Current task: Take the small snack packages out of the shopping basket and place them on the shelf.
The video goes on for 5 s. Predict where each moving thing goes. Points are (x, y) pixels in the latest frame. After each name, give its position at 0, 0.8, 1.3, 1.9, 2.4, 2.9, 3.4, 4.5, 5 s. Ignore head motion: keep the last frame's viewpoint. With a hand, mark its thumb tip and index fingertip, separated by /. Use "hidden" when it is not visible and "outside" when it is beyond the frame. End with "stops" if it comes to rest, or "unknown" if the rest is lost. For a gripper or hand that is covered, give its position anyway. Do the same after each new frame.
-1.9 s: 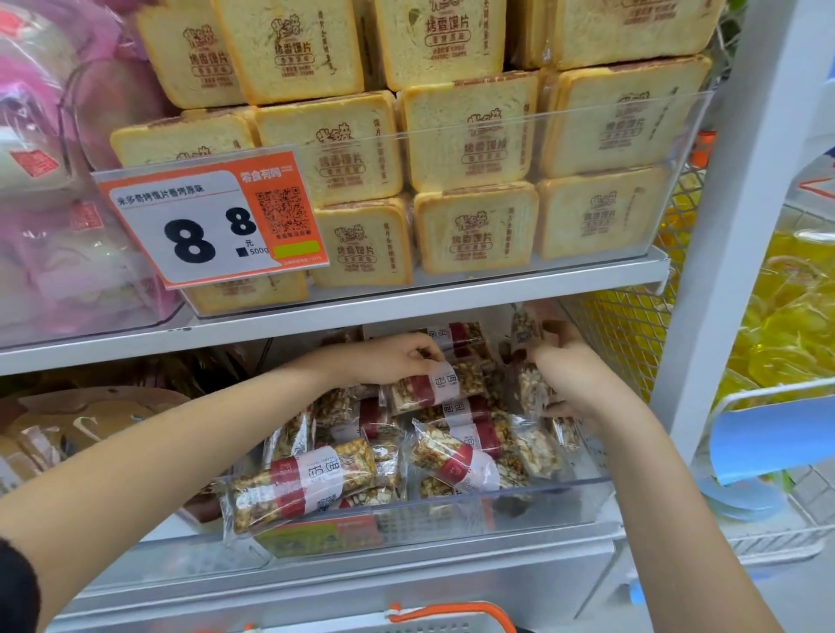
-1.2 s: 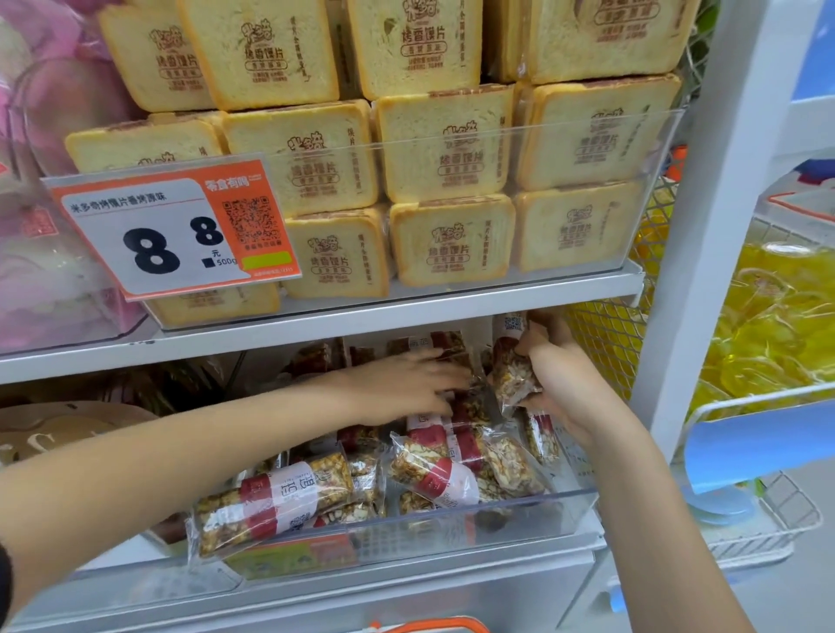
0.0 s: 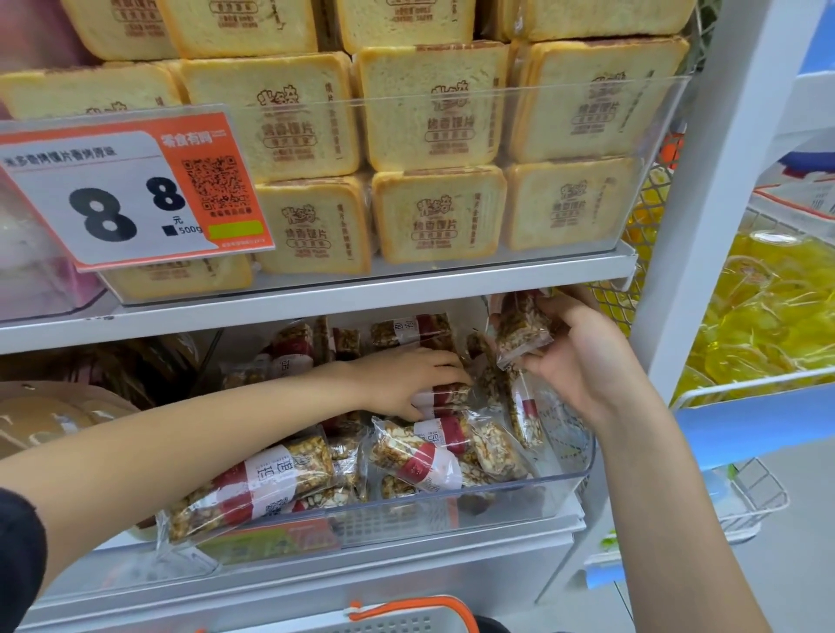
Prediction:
nut bar with red and white label: (522, 328) (434, 360) (449, 378) (435, 374) stops
nut bar with red and white label: (420, 459) (420, 459) (420, 459) (428, 434) (434, 461) (449, 468) (439, 472) stops
nut bar with red and white label: (496, 448) (496, 448) (507, 429) (532, 406) (547, 379) (562, 375) (534, 356) (461, 356) hidden
nut bar with red and white label: (524, 409) (524, 409) (524, 409) (524, 409) (524, 409) (524, 409) (524, 409) (524, 409) (516, 381)
left hand: (431, 409)/(476, 373) (435, 388)/(429, 332) (443, 431)/(443, 388) (430, 418)/(439, 391) (481, 430)/(491, 408) (449, 469)/(457, 440) (478, 430)/(456, 372) (471, 356)/(472, 346) (488, 360)/(489, 318)
right hand: (532, 304)/(526, 270) (477, 327)/(479, 316) (488, 441)/(473, 420) (530, 377)/(536, 332) (550, 353)/(587, 304) (578, 341)/(612, 304) (536, 352)/(538, 330) (571, 400)/(545, 380) (515, 431)/(526, 384)

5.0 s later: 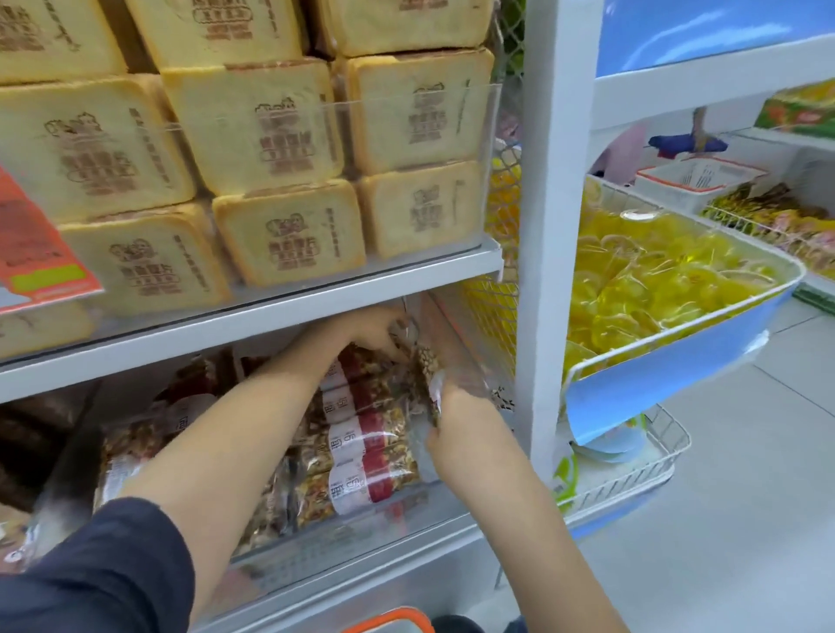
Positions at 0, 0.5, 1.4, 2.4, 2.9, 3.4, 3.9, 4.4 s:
nut bar with red and white label: (429, 381) (418, 387) (476, 419) (479, 419) (469, 418) (482, 407) (455, 396) (416, 407)
nut bar with red and white label: (404, 337) (398, 344) (383, 361) (412, 375) (413, 370) (398, 369) stops
left hand: (409, 363)/(407, 321) (408, 384)/(430, 342) (400, 307)/(387, 318) (423, 390)/(391, 386) (421, 391)/(391, 373) (418, 459)/(434, 402) (425, 431)/(438, 352) (384, 380)/(393, 359)
right hand: (434, 431)/(440, 382) (434, 414)/(435, 414) (442, 427)/(470, 426) (442, 435)/(471, 429) (433, 436)/(461, 428) (441, 421)/(469, 412) (443, 401)/(462, 374) (442, 388)/(471, 417)

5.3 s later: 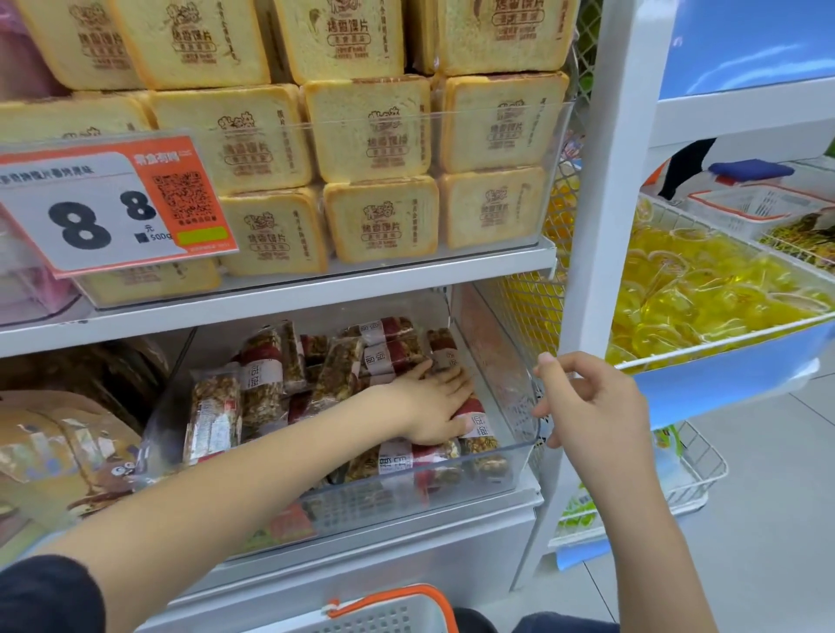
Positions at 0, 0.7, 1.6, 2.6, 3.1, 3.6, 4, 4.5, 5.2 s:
nut bar with red and white label: (337, 373) (337, 373) (377, 358) (432, 339) (424, 335) (388, 349) (369, 368) stops
nut bar with red and white label: (261, 477) (261, 477) (261, 477) (261, 477) (261, 477) (261, 477) (237, 478) (472, 396) (481, 405)
left hand: (471, 418)/(470, 376) (321, 412)/(341, 373) (197, 531)/(230, 455) (199, 521)/(227, 437) (202, 521)/(223, 437) (189, 518)/(217, 440) (156, 512)/(163, 448) (207, 527)/(232, 463) (172, 520)/(197, 492)
right hand: (546, 351)/(536, 379) (468, 367)/(464, 384) (407, 358)/(417, 343) (464, 368)/(457, 345) (482, 352)/(462, 342) (411, 363)/(390, 341) (251, 509)/(214, 442) (448, 396)/(479, 406) (245, 456)/(225, 394)

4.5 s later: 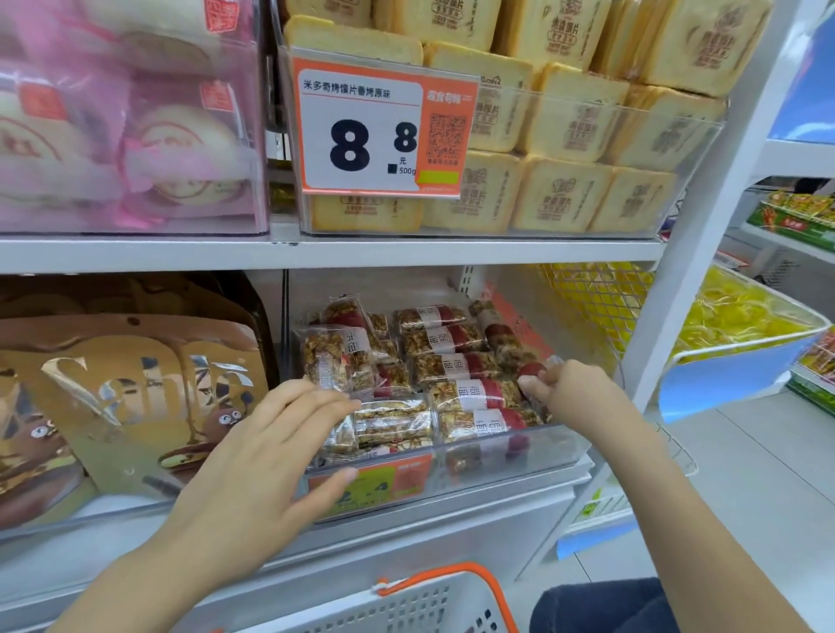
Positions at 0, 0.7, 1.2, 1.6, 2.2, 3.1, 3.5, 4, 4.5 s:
nut bar with red and white label: (326, 360) (326, 360) (344, 355) (488, 299) (535, 351) stops
nut bar with red and white label: (352, 337) (352, 337) (352, 337) (352, 337) (374, 323) (489, 327) stops
nut bar with red and white label: hidden hidden hidden hidden hidden (393, 301) (408, 347) (362, 302) (351, 306)
left hand: (358, 469)/(356, 415) (321, 461)/(327, 441) (316, 460)/(326, 443) (317, 460)/(326, 450) (356, 381)/(357, 383) (399, 299)/(398, 292) (425, 337)/(421, 334) (364, 294)/(361, 289) (331, 310)/(342, 284)
right hand: (524, 374)/(544, 387) (374, 408)/(353, 346) (333, 378)/(340, 360) (440, 342)/(434, 313) (357, 354)/(356, 326) (450, 339)/(439, 306) (437, 342)/(440, 304) (413, 343)/(410, 340) (410, 364)/(401, 362)

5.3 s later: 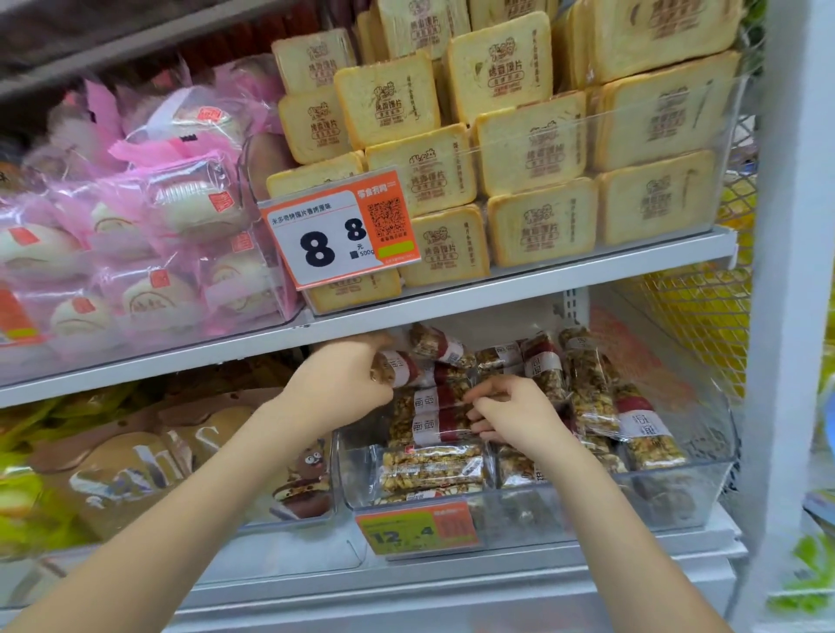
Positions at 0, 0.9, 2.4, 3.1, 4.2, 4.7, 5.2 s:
nut bar with red and white label: (441, 347) (437, 369) (435, 368) (422, 376) stops
nut bar with red and white label: (402, 371) (443, 421) (433, 385) (424, 392) (423, 409) stops
nut bar with red and white label: (433, 467) (433, 467) (433, 467) (442, 423) (433, 466) (427, 470) (419, 473)
left hand: (386, 376)/(393, 329) (425, 376)/(428, 356) (415, 396)/(416, 360) (435, 454)/(428, 424) (364, 385)/(396, 384) (365, 387)/(395, 390) (367, 386)/(395, 394)
right hand: (479, 398)/(463, 402) (431, 426)/(437, 391) (481, 378)/(479, 352) (455, 442)/(451, 416) (437, 419)/(433, 392) (441, 485)/(449, 482) (431, 488)/(450, 485)

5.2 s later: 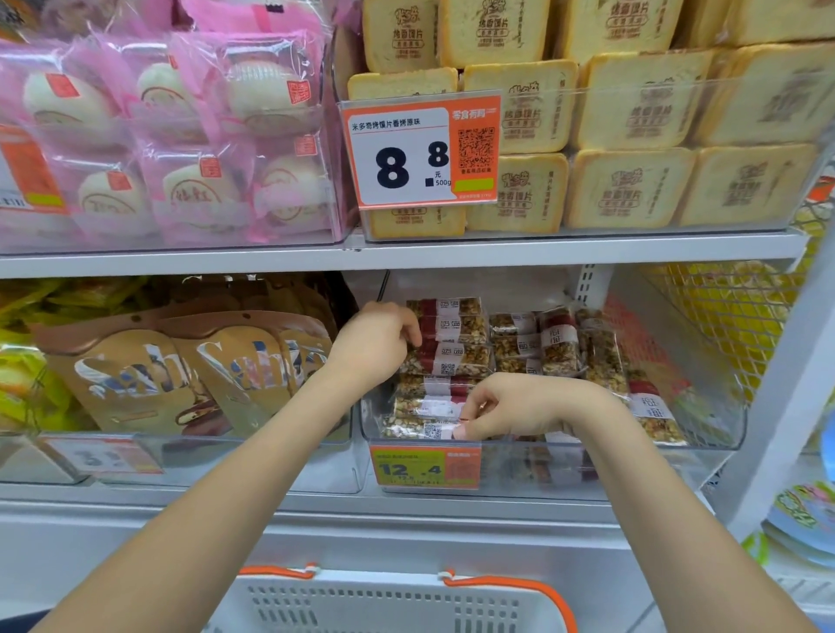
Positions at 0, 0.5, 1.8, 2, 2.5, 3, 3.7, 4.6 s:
nut bar with red and white label: (558, 339) (558, 339) (558, 339) (558, 339) (558, 333) (516, 340) (454, 388) (457, 353)
nut bar with red and white label: (431, 418) (435, 414) (459, 403) (462, 402) (466, 406) (464, 401) (444, 425) (444, 425)
left hand: (390, 326)/(415, 340) (394, 328)/(418, 340) (444, 414)/(444, 408) (455, 412)/(461, 378) (465, 425)/(474, 402) (450, 427)/(464, 386) (437, 395)/(463, 371) (446, 359)/(442, 296)
right hand: (446, 432)/(461, 433) (454, 416)/(447, 417) (487, 379)/(495, 382) (494, 365)/(513, 359) (563, 357)/(583, 352) (565, 335)/(558, 335) (487, 367)/(486, 354) (478, 366)/(486, 299)

